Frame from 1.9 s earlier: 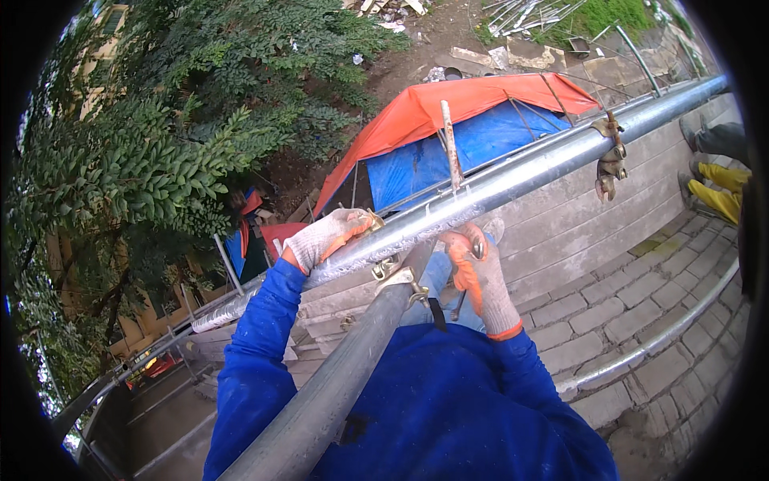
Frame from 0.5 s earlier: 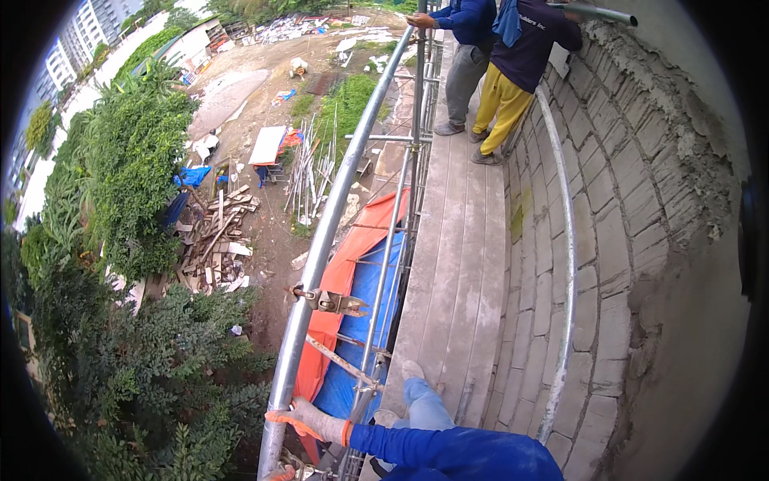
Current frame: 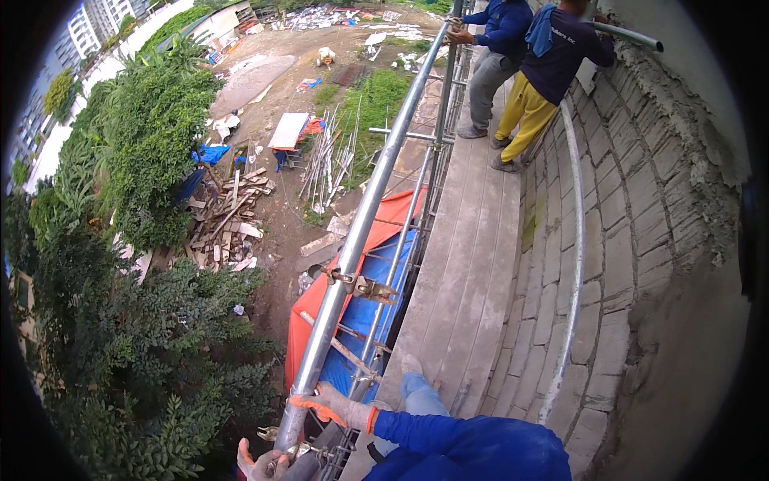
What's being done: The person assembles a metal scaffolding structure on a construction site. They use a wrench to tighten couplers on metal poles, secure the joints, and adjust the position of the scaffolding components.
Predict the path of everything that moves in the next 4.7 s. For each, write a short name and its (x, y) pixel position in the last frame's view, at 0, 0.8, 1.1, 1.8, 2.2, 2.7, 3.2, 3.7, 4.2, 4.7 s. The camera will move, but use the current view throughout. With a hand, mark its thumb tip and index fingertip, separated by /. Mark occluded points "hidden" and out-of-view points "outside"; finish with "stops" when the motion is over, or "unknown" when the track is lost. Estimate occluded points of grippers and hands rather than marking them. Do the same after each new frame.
long shiny galvanized scaffold pipe: (357, 240) (315, 334) (314, 340) (322, 335) (326, 323) (349, 276) (349, 276) (336, 311) (324, 333) (335, 318)
brass-coloured scaffold coupler: (272, 443) (289, 448) (287, 450) (291, 448) (287, 449) (287, 452) (280, 451) (292, 442) (287, 444) (276, 439)
left hand: (283, 457)/(272, 453) (283, 453)/(271, 442) (266, 444)/(261, 435) (270, 440)/(266, 434) (271, 450)/(272, 436) (285, 470)/(277, 451) (280, 453)/(272, 444) (271, 438)/(258, 428) (288, 452)/(265, 435) (285, 455)/(274, 439)
right hand: (294, 399)/(293, 395) (301, 396)/(300, 390) (299, 396)/(297, 393) (304, 397)/(302, 390) (305, 397)/(306, 392) (300, 396)/(297, 392) (297, 399)/(298, 397) (304, 388)/(309, 386) (299, 400)/(307, 392) (265, 415)/(273, 411)

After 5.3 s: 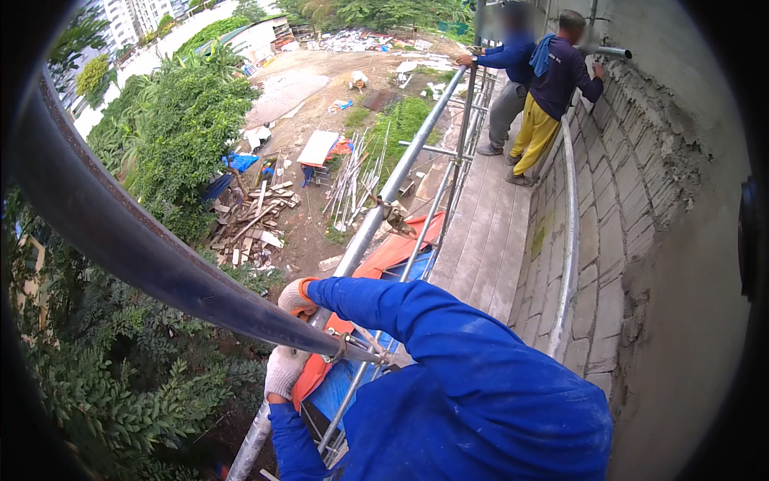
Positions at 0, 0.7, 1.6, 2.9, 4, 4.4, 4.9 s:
steel open-ended wrench: hidden hidden (427, 313) (465, 267) (430, 269) (354, 296) hidden
left hand: (308, 349)/(301, 344) (297, 356)/(289, 353) (280, 349)/(278, 339) (402, 306)/(400, 305) (417, 282)/(409, 277) (340, 318)/(335, 306) (329, 317)/(327, 307)
right hand: (303, 324)/(293, 329) (274, 328)/(279, 324) (427, 300)/(420, 309) (465, 268)/(467, 274) (368, 166)/(365, 179) (263, 326)/(265, 337) (276, 341)/(280, 347)

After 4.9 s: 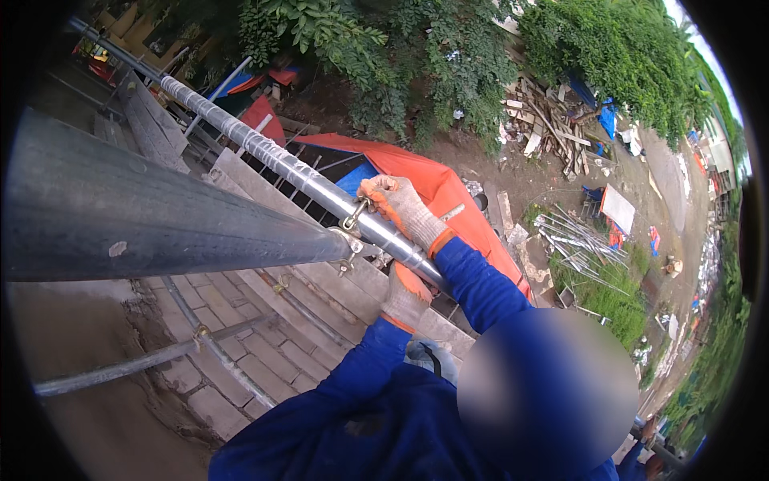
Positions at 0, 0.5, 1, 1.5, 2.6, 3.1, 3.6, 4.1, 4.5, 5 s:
steel open-ended wrench: hidden hidden hidden hidden hidden hidden hidden (555, 457) outside (596, 474)
brass-coloured scaffold coupler: (351, 222) (346, 223) (352, 222) (348, 222) (357, 216) (399, 271) hidden hidden hidden hidden
left hand: (404, 251)/(418, 250) (392, 249)/(412, 247) (403, 249)/(419, 250) (398, 249)/(415, 248) (399, 229)/(415, 229) (417, 262)/(422, 272) (464, 363)/(458, 364) (552, 460)/(568, 450) (609, 453)/(615, 450) unknown
right hand: (361, 187)/(357, 189) (369, 180)/(357, 202) (368, 178)/(366, 202) (356, 191)/(357, 205) (359, 172)/(370, 201) (462, 316)/(460, 314) (524, 430)/(521, 428) (559, 452)/(557, 446) outside (595, 474)/(597, 470)

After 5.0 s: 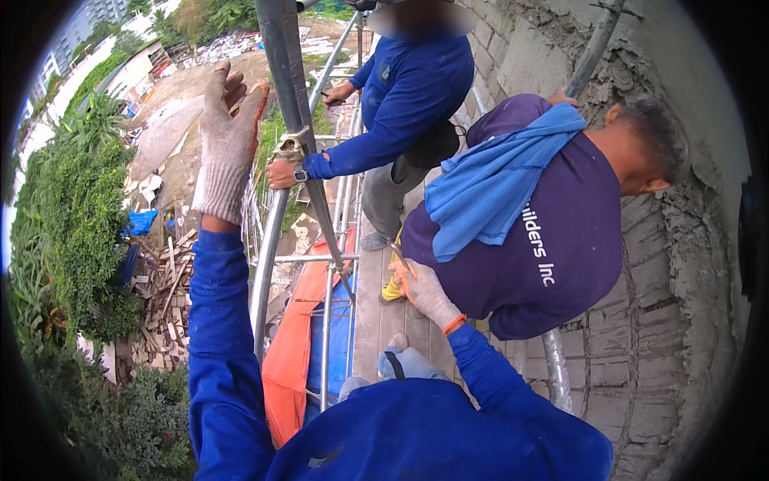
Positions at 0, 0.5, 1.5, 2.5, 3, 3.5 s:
steel open-ended wrench: (402, 261) (409, 248) (360, 286) (364, 318) (376, 304) (388, 253)
left hand: (261, 84)/(226, 67) (302, 19)/(270, 19) (298, 22)/(278, 16) (293, 22)/(270, 17) (299, 25)/(277, 18) (303, 24)/(282, 18)
right hand: (401, 272)/(393, 269) (406, 250)/(403, 251) (353, 286)/(347, 296) (365, 324)/(357, 327) (369, 303)/(361, 309) (379, 245)/(370, 255)

